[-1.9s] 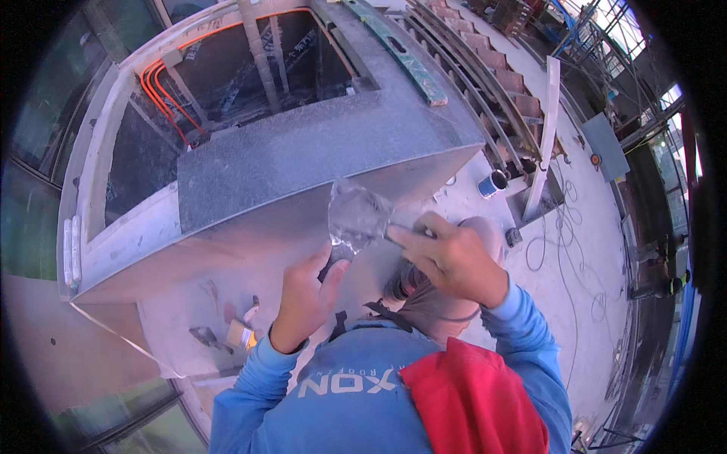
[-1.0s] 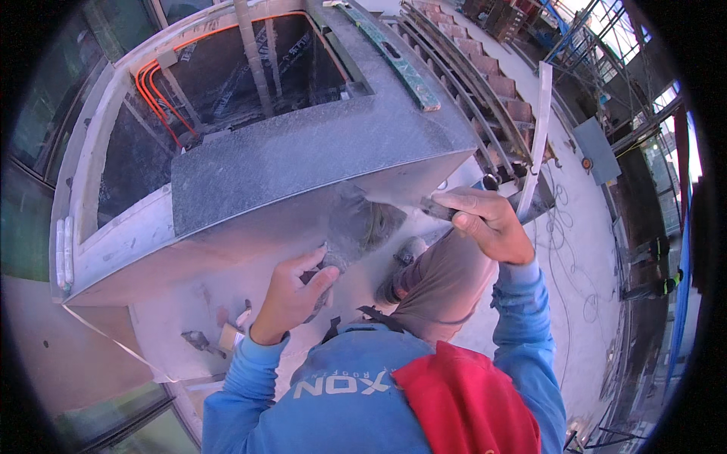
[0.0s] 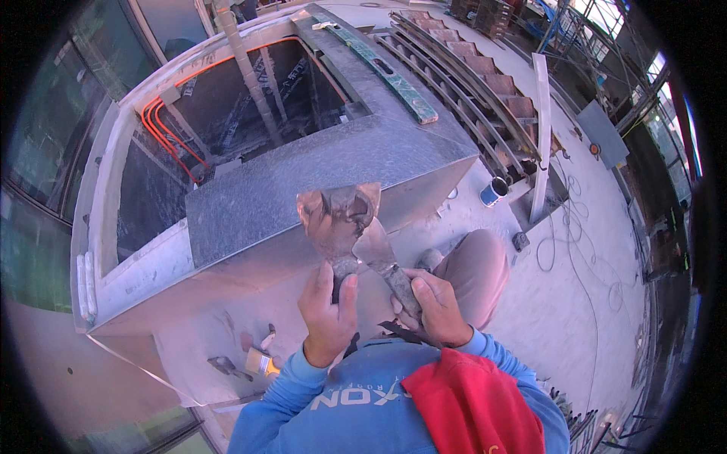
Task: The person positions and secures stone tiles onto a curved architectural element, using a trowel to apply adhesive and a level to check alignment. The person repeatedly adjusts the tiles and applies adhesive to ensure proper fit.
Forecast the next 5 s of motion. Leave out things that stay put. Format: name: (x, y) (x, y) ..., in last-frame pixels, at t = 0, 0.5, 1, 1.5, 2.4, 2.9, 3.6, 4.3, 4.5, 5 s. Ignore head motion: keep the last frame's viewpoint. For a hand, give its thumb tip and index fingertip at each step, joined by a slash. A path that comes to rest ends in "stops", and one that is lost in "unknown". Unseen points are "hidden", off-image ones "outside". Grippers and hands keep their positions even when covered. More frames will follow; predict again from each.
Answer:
wide putty knife with gray adhesive: (338, 235) (337, 255) (347, 256) (353, 262) (344, 253) (341, 263) (342, 259) (432, 249) (461, 250) (462, 267)
narrow putty knife: (391, 272) (389, 258) (390, 244) (422, 222) (446, 223) (420, 243) (411, 255) (572, 245) (585, 268) (593, 278)
left hand: (351, 279)/(338, 262) (343, 293)/(331, 277) (345, 284)/(338, 272) (338, 290)/(345, 281) (332, 283)/(329, 265) (334, 293)/(322, 275) (337, 287)/(324, 267) (424, 265)/(420, 254) (452, 262)/(450, 252) (457, 284)/(452, 275)
right hand: (419, 278)/(393, 275) (423, 278)/(402, 251) (422, 275)/(397, 252) (450, 233)/(427, 211) (474, 242)/(460, 218) (457, 260)/(431, 241) (452, 269)/(422, 253) (567, 266)/(557, 238) (578, 289)/(575, 264) (585, 296)/(583, 271)

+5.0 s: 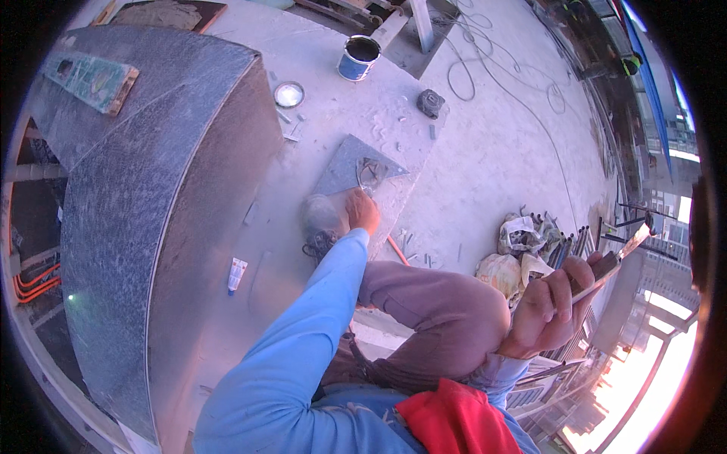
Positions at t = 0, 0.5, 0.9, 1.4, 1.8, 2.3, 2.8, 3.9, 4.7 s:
wide putty knife with gray adhesive: (367, 179) (346, 183) (346, 183) (346, 183) (346, 183) (346, 183) (346, 183) hidden hidden
narrow putty knife: (616, 259) (603, 167) (303, 266) (262, 300) (214, 320) (161, 326) (145, 351) (64, 334) (58, 329)
long gray stone tile: (123, 221) (123, 221) (123, 221) (123, 221) (123, 221) (131, 239) (134, 233) (157, 248) (155, 261)
left hand: (373, 201)/(361, 193) (287, 322)/(276, 305) (77, 386)/(76, 378) (73, 372)/(75, 364) (73, 352)/(78, 344) (78, 354)/(82, 346) (77, 349)/(79, 339) (81, 366)/(84, 360) (82, 354)/(82, 344)
right hand: (598, 284)/(599, 246) (587, 217)/(572, 158) (387, 312)/(304, 257) (324, 336)/(272, 292) (270, 365)/(235, 318) (202, 372)/(182, 320) (168, 396)/(162, 333) (73, 340)/(65, 323) (71, 333)/(64, 319)

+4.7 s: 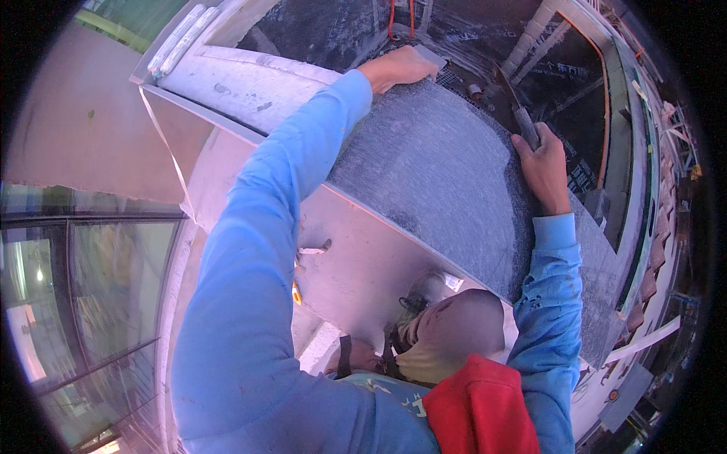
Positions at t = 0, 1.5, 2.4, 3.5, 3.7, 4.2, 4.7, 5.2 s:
narrow putty knife: (519, 111) (435, 53) (429, 42) (443, 47) (445, 47) (444, 44) (446, 46) (408, 94)
long gray stone tile: (471, 199) (473, 201) (476, 199) (482, 191) (481, 198) (485, 194) (476, 195) (494, 190)
left hand: (425, 72)/(432, 77) (346, 116)/(332, 136) (361, 128)/(337, 153) (431, 56)/(431, 80) (438, 65)/(431, 81) (433, 73)/(434, 80) (433, 77)/(429, 85) (433, 65)/(434, 76)
right hand: (515, 137)/(528, 135) (416, 72)/(432, 60) (415, 69)/(428, 63) (428, 78)/(431, 62) (430, 79)/(435, 65) (434, 77)/(440, 67) (430, 77)/(438, 71) (381, 117)/(372, 114)

